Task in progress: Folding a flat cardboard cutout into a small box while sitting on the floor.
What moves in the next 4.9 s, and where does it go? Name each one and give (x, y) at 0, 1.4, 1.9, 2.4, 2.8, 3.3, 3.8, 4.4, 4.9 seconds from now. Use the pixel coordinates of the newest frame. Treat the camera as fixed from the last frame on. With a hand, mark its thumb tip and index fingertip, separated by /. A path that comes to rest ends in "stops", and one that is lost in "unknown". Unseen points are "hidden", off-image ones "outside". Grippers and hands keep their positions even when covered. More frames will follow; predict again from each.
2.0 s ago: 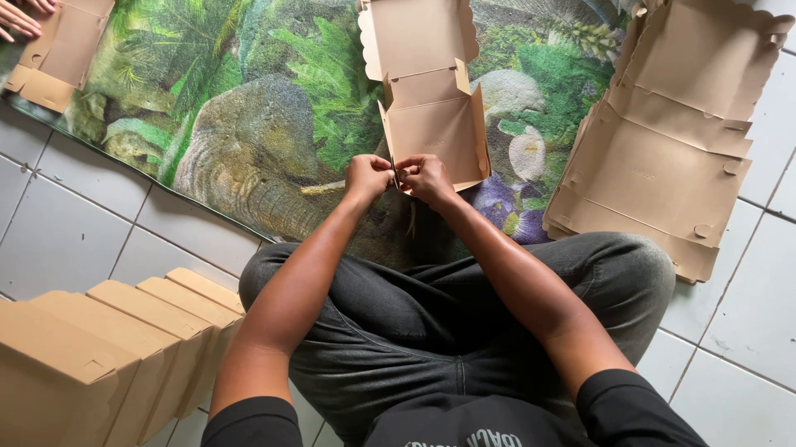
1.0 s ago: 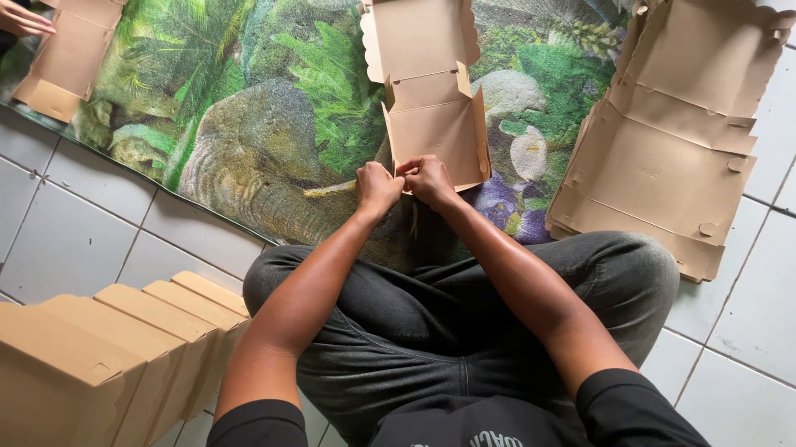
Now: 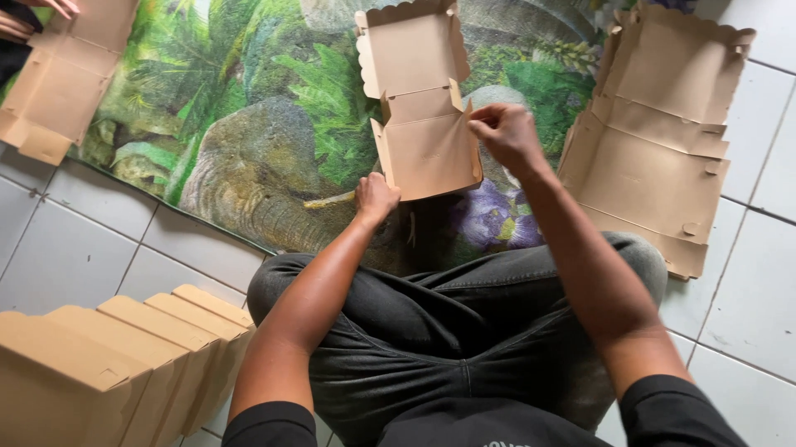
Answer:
brown cardboard box with scalloped lid: (419, 104) (427, 113) (427, 111) (429, 117) (428, 112) (427, 109) (430, 112) (435, 121) (430, 133)
left hand: (390, 192)/(387, 193) (399, 196)/(385, 198) (395, 199)/(387, 201) (403, 198)/(386, 198) (405, 122)/(381, 109) (389, 120)/(382, 122) (392, 136)/(389, 133) (412, 142)/(419, 100) (412, 123)/(416, 114)
right hand: (470, 127)/(468, 117) (481, 184)/(493, 184) (479, 185)/(487, 188) (474, 184)/(488, 193) (471, 121)/(491, 104) (470, 116)/(476, 92) (475, 132)/(468, 91) (476, 134)/(466, 108) (471, 136)/(463, 108)

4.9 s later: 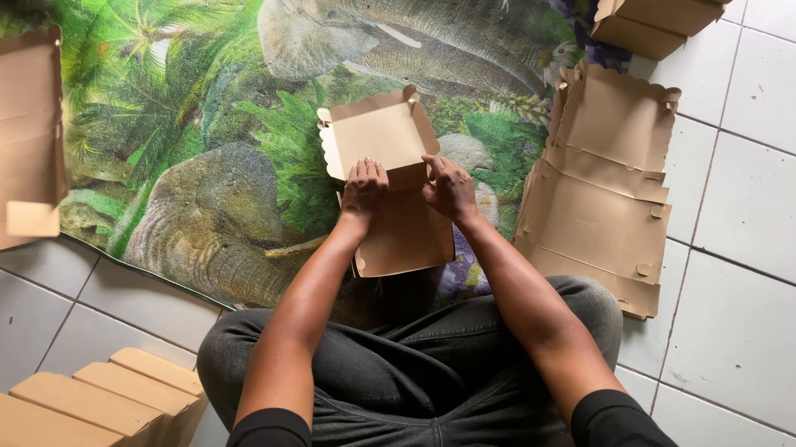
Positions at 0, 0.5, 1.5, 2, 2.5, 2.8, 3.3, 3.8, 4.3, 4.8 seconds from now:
brown cardboard box with scalloped lid: (392, 183) (387, 191) (382, 198) (379, 197) (370, 197) (382, 207) (381, 215) (382, 227) stops
left hand: (374, 172)/(377, 163) (381, 189)/(392, 159) (411, 210)/(398, 155) (406, 204)/(394, 164) (406, 213)/(408, 171) (401, 217)/(400, 161) (398, 204)/(404, 187) (402, 219)/(406, 200) (425, 223)/(415, 222) (416, 224)/(418, 224)
right hand: (432, 186)/(423, 160) (454, 207)/(467, 184) (442, 215)/(430, 202) (435, 212)/(424, 198) (405, 195)/(418, 172) (419, 212)/(403, 182) (418, 234)/(428, 197) (425, 221)/(429, 208) (438, 221)/(436, 212) (436, 221)/(432, 211)

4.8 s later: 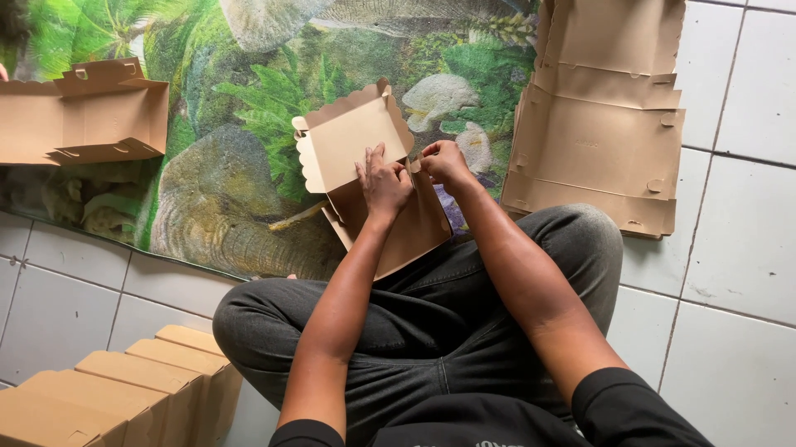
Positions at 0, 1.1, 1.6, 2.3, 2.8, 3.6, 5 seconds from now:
left hand: (402, 173)/(406, 173) (409, 176)/(409, 179) (415, 180)/(414, 180) (415, 172)/(410, 169) (413, 174)/(417, 174) (414, 173)/(414, 167) (425, 181)/(422, 177)

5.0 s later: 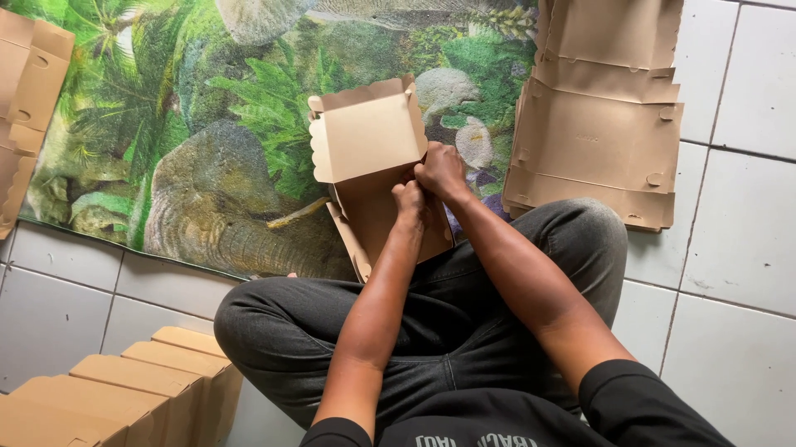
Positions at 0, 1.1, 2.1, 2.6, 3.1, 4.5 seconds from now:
left hand: (427, 178)/(424, 174) (326, 200)/(313, 199) (347, 203)/(338, 194) (350, 203)/(340, 194) (352, 205)/(341, 199) (347, 228)/(335, 212)
right hand: (418, 166)/(425, 161) (427, 172)/(436, 118) (351, 203)/(348, 193) (348, 205)/(345, 198) (348, 206)/(343, 199) (346, 212)/(344, 207)

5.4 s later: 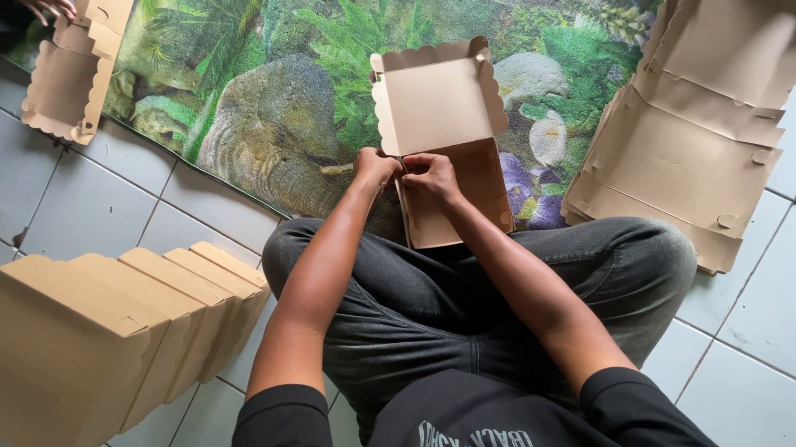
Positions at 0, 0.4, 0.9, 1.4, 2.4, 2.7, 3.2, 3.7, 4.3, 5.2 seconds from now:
left hand: (401, 175)/(396, 164) (403, 174)/(393, 164) (399, 168)/(392, 161) (398, 173)/(394, 161) (396, 164)/(393, 155) (398, 160)/(394, 154) (405, 157)/(396, 157) (395, 163)/(393, 162) (399, 171)/(395, 173) (443, 126)/(421, 135)
right hand: (396, 179)/(401, 161) (410, 174)/(410, 159) (407, 175)/(406, 163) (404, 171)/(403, 165) (410, 163)/(409, 153) (403, 162)/(404, 152) (400, 160)/(398, 155) (403, 163)/(408, 160) (411, 179)/(409, 180) (496, 99)/(503, 68)

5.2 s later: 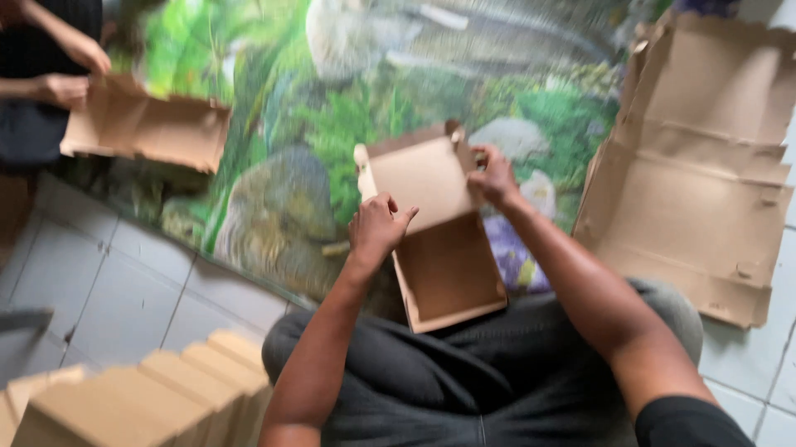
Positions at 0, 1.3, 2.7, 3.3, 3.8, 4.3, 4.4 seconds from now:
left hand: (416, 213)/(397, 220) (425, 122)/(420, 114) (447, 134)/(446, 137) (442, 129)/(443, 133) (444, 131)/(445, 133) (444, 138)/(444, 133) (444, 139)/(444, 133)
right hand: (470, 178)/(474, 149) (464, 183)/(460, 151) (447, 134)/(449, 125) stops

